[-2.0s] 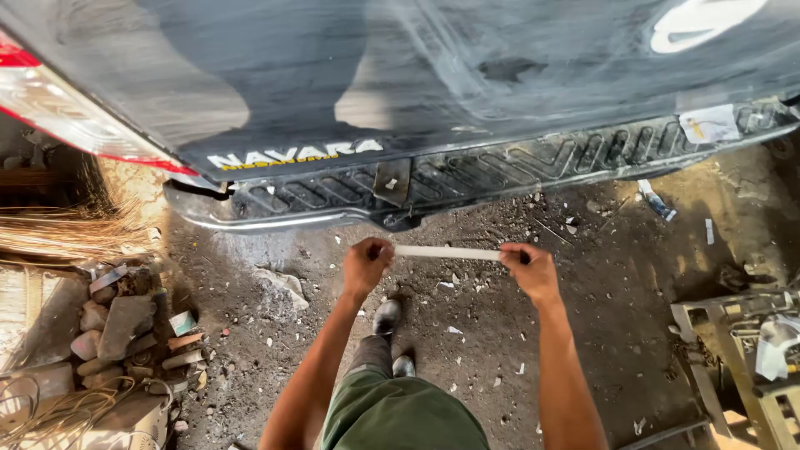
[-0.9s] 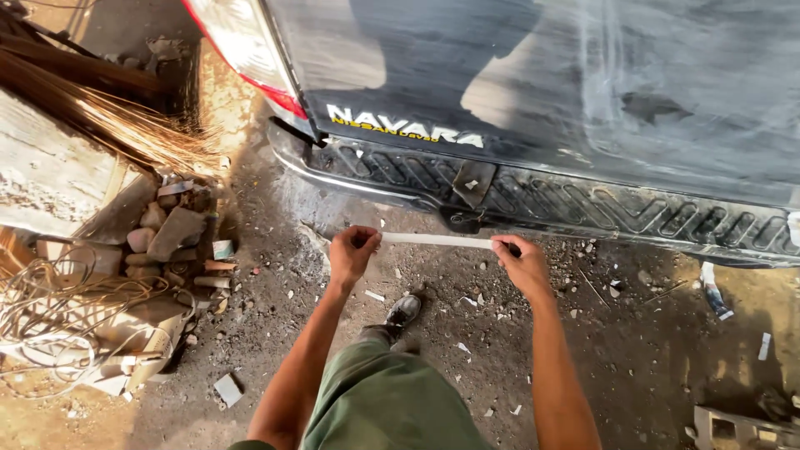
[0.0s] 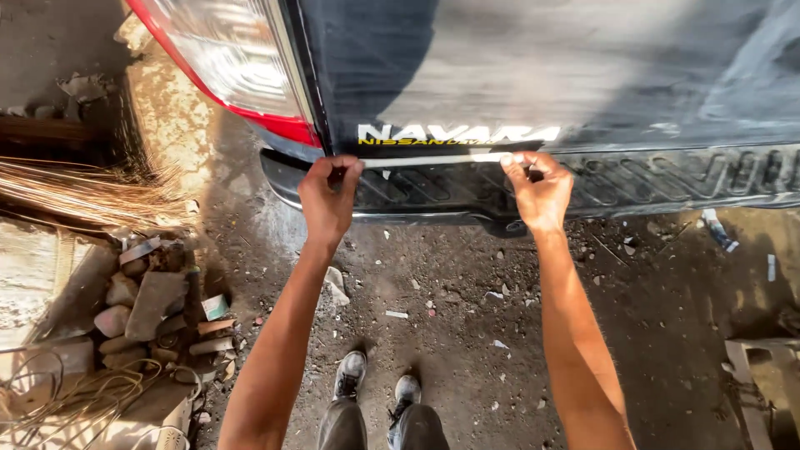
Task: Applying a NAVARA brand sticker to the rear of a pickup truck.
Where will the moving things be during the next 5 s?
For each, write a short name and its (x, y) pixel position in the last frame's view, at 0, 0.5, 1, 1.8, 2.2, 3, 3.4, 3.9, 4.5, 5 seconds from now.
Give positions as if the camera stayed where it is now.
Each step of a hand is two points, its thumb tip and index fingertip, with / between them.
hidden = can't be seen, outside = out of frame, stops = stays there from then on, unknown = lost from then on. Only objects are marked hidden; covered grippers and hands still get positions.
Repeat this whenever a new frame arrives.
white masking tape strip: (435, 159) (456, 147) (453, 150) (454, 157) (451, 149) (457, 140) (453, 166) (473, 134) (485, 128) (486, 121)
left hand: (358, 163)/(351, 161) (386, 136)/(380, 135) (385, 135)/(379, 138) (391, 137)/(377, 141) (425, 169)/(430, 147) (362, 156)/(383, 138) (367, 151)/(388, 132) (382, 164)/(391, 128) (391, 162)/(416, 127) (445, 162)/(473, 121)
right hand: (504, 159)/(513, 156) (535, 150)/(542, 154) (541, 155)/(547, 157) (533, 152)/(541, 161) (534, 159)/(543, 159) (546, 151)/(558, 153) (528, 214)/(538, 212) (562, 164)/(569, 157) (572, 145)/(569, 144) (560, 134)/(569, 135)

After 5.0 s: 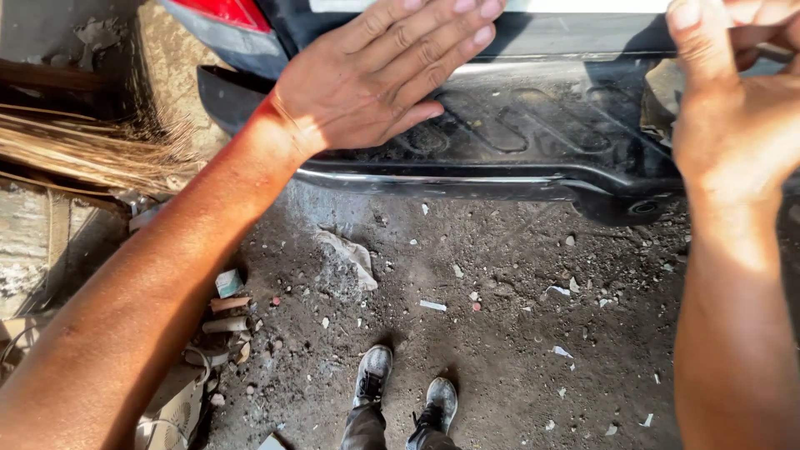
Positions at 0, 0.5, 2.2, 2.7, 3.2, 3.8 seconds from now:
white masking tape strip: (519, 4) (493, 4) (475, 41) stops
left hand: (441, 121)/(490, 26) (482, 111)/(532, 31) (541, 77)/(606, 41) (512, 133)/(562, 46) (299, 133)/(249, 73) (286, 57)/(38, 8)
right hand: (694, 21)/(710, 25) (658, 28)/(677, 40) unknown

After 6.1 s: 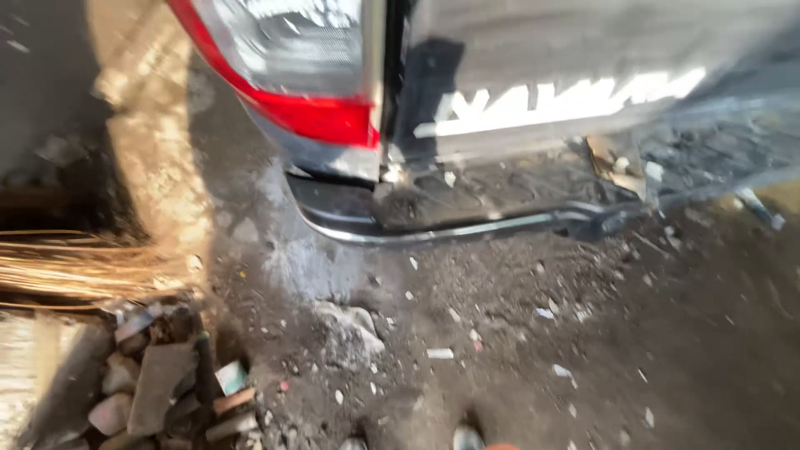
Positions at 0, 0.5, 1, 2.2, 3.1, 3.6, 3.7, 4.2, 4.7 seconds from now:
small pointed metal blade: hidden hidden (513, 124) (455, 152) (451, 153) (447, 154) (447, 151) (446, 160) (447, 163)

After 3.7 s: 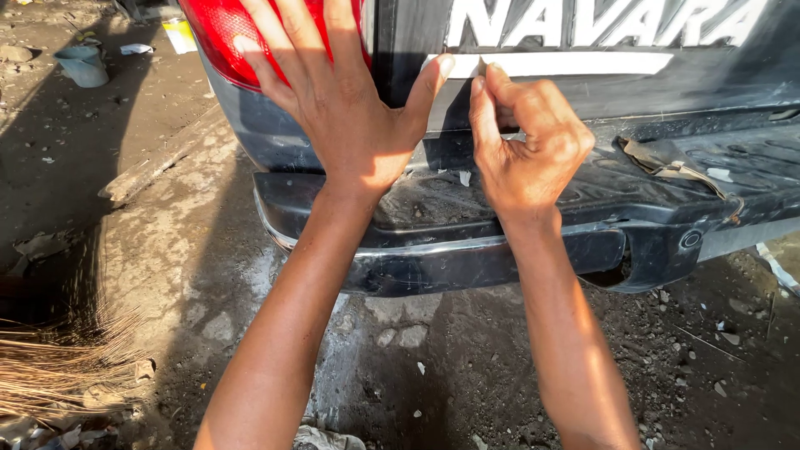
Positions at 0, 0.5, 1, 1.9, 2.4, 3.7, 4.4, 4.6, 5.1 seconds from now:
small pointed metal blade: (480, 71) (479, 82) (482, 82) (474, 72) (470, 89) (473, 68) (468, 80) (465, 86) (467, 87)
right hand: (481, 83)/(491, 75) (478, 93)/(484, 84) (477, 93)/(484, 91) (470, 83)/(479, 73) (468, 96)/(475, 91) (472, 82)/(484, 71) (467, 95)/(475, 88) (464, 101)/(473, 96) (468, 99)/(479, 92)

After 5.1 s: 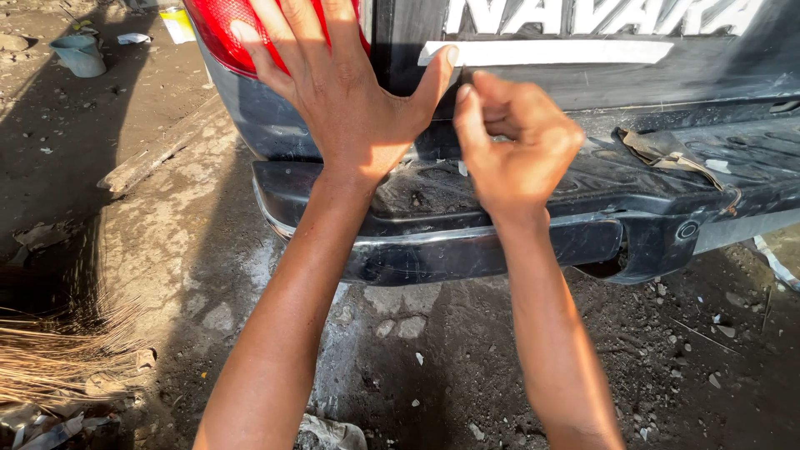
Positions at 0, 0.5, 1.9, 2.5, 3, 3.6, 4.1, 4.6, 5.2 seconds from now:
small pointed metal blade: (464, 80) (468, 110) (468, 105) (477, 97) (487, 87) (474, 87) (481, 69) (473, 62) (469, 62)
left hand: (437, 61)/outside (439, 57)/outside (459, 87)/(478, 55) (452, 66)/(466, 30) (435, 51)/(433, 31) (456, 76)/(462, 50) (445, 54)/(440, 28) (452, 60)/(438, 42) (434, 55)/(431, 34)
right hand: (465, 91)/(475, 85) (472, 96)/(480, 79) (475, 86)/(474, 79) (489, 86)/(492, 75) (484, 86)/(487, 79) (484, 84)/(492, 70) (490, 79)/(502, 73) (470, 71)/(478, 68) (469, 74)/(475, 73)

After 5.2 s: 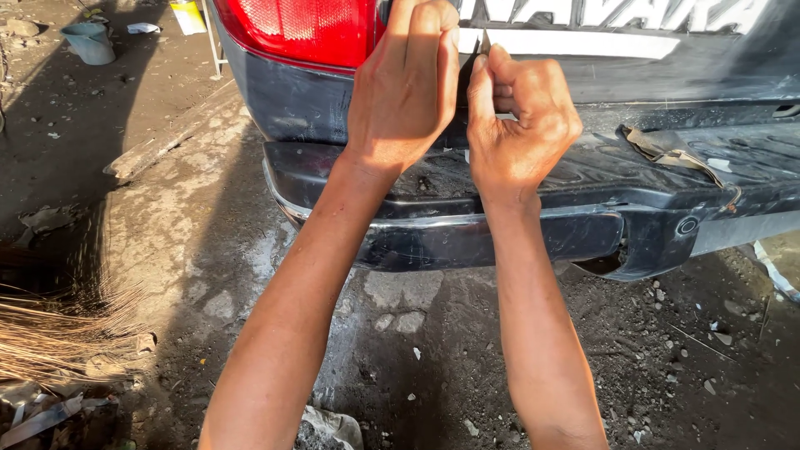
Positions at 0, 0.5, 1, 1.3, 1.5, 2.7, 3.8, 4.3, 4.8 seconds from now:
small pointed metal blade: (484, 46) (481, 51) (471, 84) (475, 88) (481, 70) (485, 43) (471, 41) (464, 73) (468, 66)
left hand: (451, 40)/(448, 19) (440, 45)/(441, 35) (462, 56)/(476, 28) (464, 57)/(479, 27) (461, 53)/(479, 16) (454, 29)/outside (462, 34)/outside (458, 37)/(426, 11) (463, 18)/(421, 9)
right hand: (483, 58)/(489, 57) (477, 62)/(484, 58) (480, 64)/(487, 56) (482, 63)/(485, 49) (489, 58)/(491, 43) (492, 48)/(500, 44) (469, 51)/(475, 52) (474, 55)/(480, 53) (476, 52)/(484, 44)

